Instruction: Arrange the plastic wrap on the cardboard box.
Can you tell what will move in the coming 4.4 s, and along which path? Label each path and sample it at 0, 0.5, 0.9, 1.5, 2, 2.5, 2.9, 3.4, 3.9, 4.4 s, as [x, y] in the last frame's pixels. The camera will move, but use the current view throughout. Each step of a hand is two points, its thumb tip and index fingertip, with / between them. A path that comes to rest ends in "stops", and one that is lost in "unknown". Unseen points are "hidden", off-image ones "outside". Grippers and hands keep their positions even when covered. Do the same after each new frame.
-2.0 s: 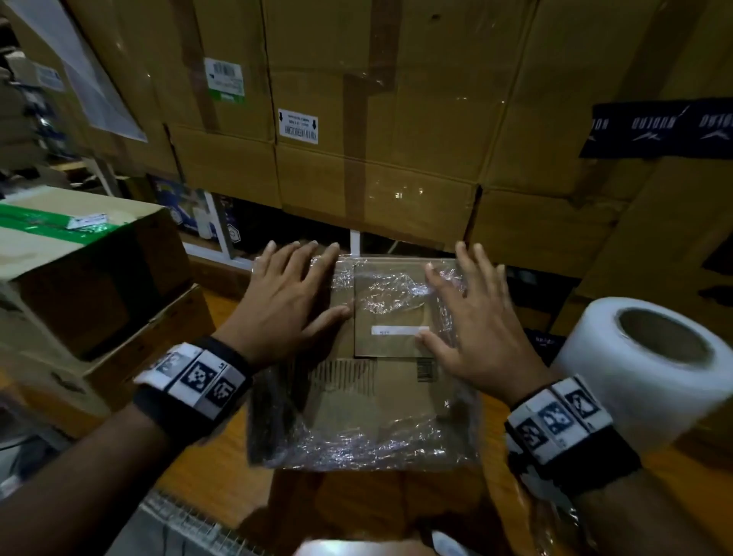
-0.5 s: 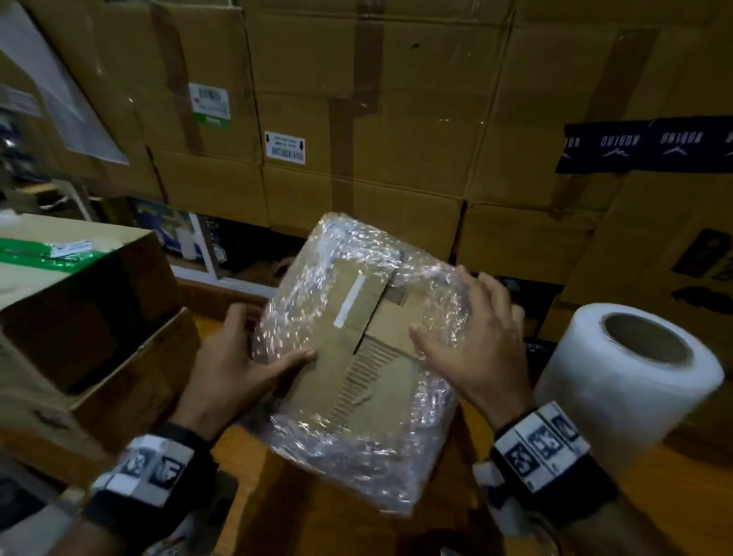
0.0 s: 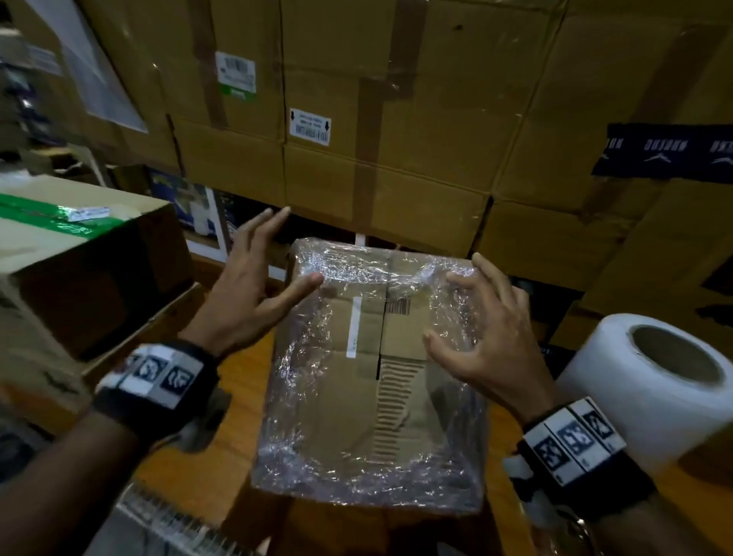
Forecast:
cardboard box in plastic wrap: [376, 373] [379, 379] [378, 381] [385, 383] [381, 385] [377, 395] [371, 396] [356, 355] [361, 371] [363, 384]
left hand: [318, 277]/[290, 219] [333, 309]/[335, 249] [360, 335]/[346, 257] [407, 389]/[398, 307] [385, 312]/[372, 250] [378, 327]/[387, 264] [369, 338]/[376, 263] [298, 331]/[266, 252] [319, 340]/[283, 256] [341, 402]/[352, 361]
right hand: [424, 340]/[445, 284] [423, 374]/[414, 320] [439, 325]/[455, 263] [449, 329]/[458, 269] [426, 371]/[433, 304] [413, 406]/[399, 355] [418, 453]/[477, 423] [415, 337]/[468, 306] [421, 329]/[450, 272] [428, 339]/[447, 277]

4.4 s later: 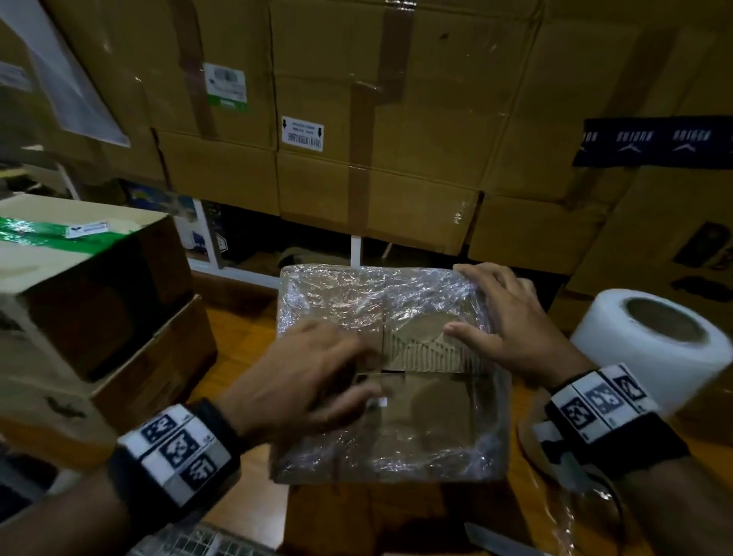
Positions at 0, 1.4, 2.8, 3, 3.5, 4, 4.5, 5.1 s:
cardboard box in plastic wrap: [392, 373] [390, 368] [395, 355] [396, 355] [397, 359] [405, 361] [385, 334] [377, 368]
left hand: [380, 388]/[381, 351] [357, 320]/[352, 256] [383, 319]/[361, 245] [398, 380]/[374, 302] [387, 329]/[361, 255] [393, 341]/[357, 254] [347, 327]/[291, 251] [303, 335]/[262, 294]
right hand: [447, 325]/[457, 266] [436, 334]/[426, 291] [440, 317]/[446, 254] [442, 319]/[449, 255] [430, 330]/[426, 265] [471, 428]/[505, 372] [442, 350]/[488, 285] [438, 343]/[434, 266]

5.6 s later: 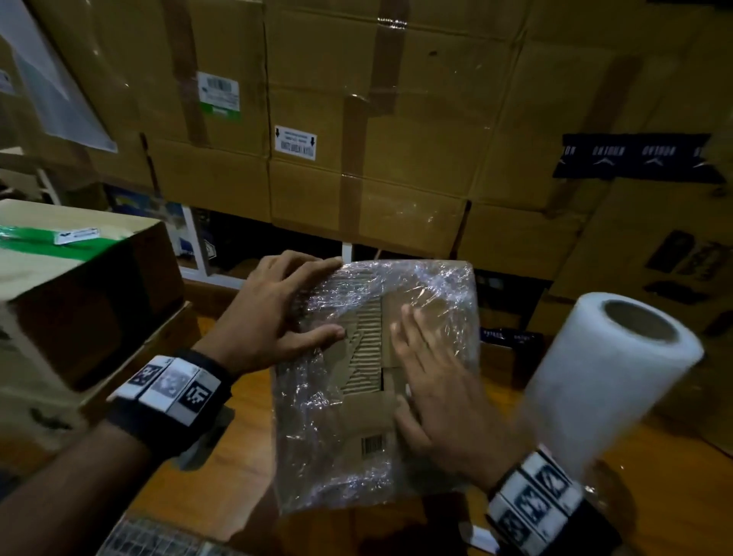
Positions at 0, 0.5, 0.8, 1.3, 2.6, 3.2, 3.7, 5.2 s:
cardboard box in plastic wrap: [376, 381] [374, 381] [374, 383] [376, 382] [378, 387] [365, 355] [354, 378] [359, 370]
left hand: [343, 332]/[338, 259] [346, 335]/[340, 265] [348, 337]/[340, 266] [349, 335]/[338, 265] [395, 316]/[390, 256] [353, 315]/[309, 254] [325, 353]/[277, 265] [381, 342]/[346, 271]
right hand: [389, 393]/[395, 323] [382, 414]/[369, 355] [383, 374]/[392, 307] [429, 408]/[416, 378] [446, 428]/[440, 363] [437, 391]/[476, 357] [429, 329]/[447, 274] [449, 429]/[467, 423]

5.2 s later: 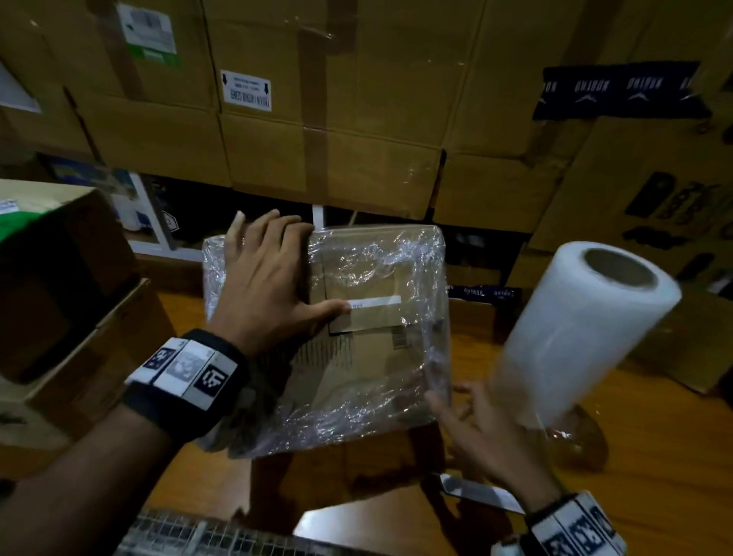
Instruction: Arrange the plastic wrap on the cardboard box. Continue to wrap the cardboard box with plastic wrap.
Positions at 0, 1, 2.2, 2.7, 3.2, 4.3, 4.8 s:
cardboard box in plastic wrap: [330, 338] [400, 299] [420, 295] [429, 297] [424, 299] [424, 299] [419, 303]
left hand: [351, 308]/[310, 233] [361, 380]/[302, 334] [437, 322]/[452, 259] [446, 336]/[461, 266] [538, 361]/[526, 347] [460, 343]/[468, 342] [417, 325]/[409, 315]
right hand: [427, 390]/[446, 382] [474, 342]/[493, 275] [570, 452]/[585, 437] [503, 425]/[499, 423] [496, 446]/[483, 420] [596, 348]/[633, 265] [515, 398]/[538, 369]

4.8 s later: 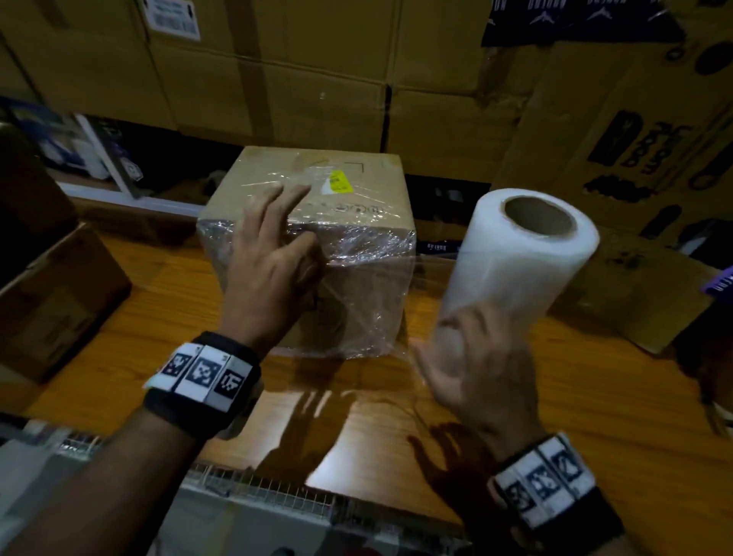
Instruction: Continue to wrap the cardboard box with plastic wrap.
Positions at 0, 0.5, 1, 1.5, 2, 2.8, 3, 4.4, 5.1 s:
roll of plastic wrap: [513, 275] [513, 275] [513, 275] [513, 275] [513, 275] [513, 275] [513, 275] [480, 259] [473, 253]
left hand: [321, 271]/[310, 260] [322, 238]/[310, 230] [327, 301]/[330, 238] [320, 265]/[328, 225] [393, 231]/[423, 183] [354, 268]/[417, 202] [354, 286]/[422, 207] [384, 326]/[403, 228] [289, 327]/[340, 249]
right hand: [412, 345]/[443, 319] [340, 362]/[339, 339] [292, 414]/[300, 367] [314, 377]/[307, 335] [417, 323]/[417, 300] [323, 363]/[319, 337] [290, 384]/[288, 363] [460, 252]/[502, 214] [465, 227]/[506, 221]

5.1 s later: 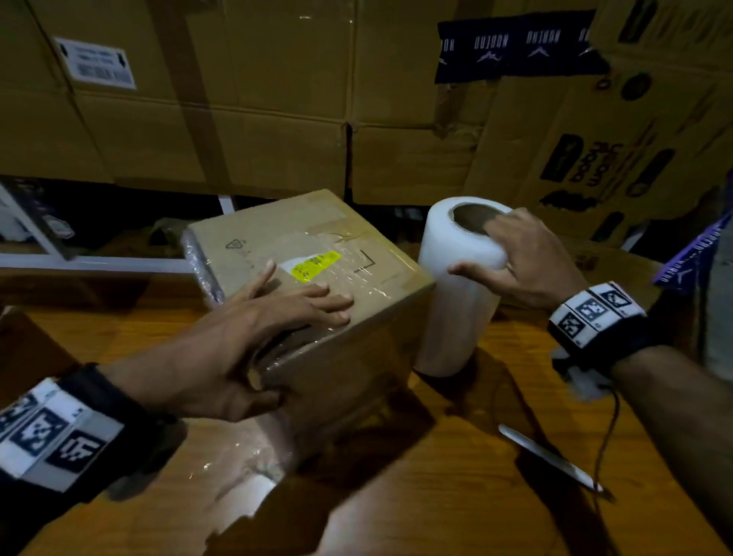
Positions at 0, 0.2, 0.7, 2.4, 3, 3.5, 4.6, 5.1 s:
cardboard box in plastic wrap: [315, 319] [318, 318] [303, 323] [268, 328] [254, 322] [233, 323] hidden [241, 315]
roll of plastic wrap: [460, 284] [458, 285] [450, 293] [425, 288] [431, 286] [424, 285] [408, 278] [410, 280]
left hand: [296, 405]/[339, 310] [333, 391]/[338, 280] [276, 388]/[326, 288] [207, 392]/[244, 310] [401, 302]/[367, 255] [370, 341]/[339, 274] unknown
right hand: [454, 264]/[487, 250] [443, 266]/[486, 254] [422, 276]/[468, 257] [395, 258]/[442, 254] [416, 263]/[436, 242] [415, 279]/[430, 245] [385, 249]/[418, 235] [412, 258]/[425, 245]

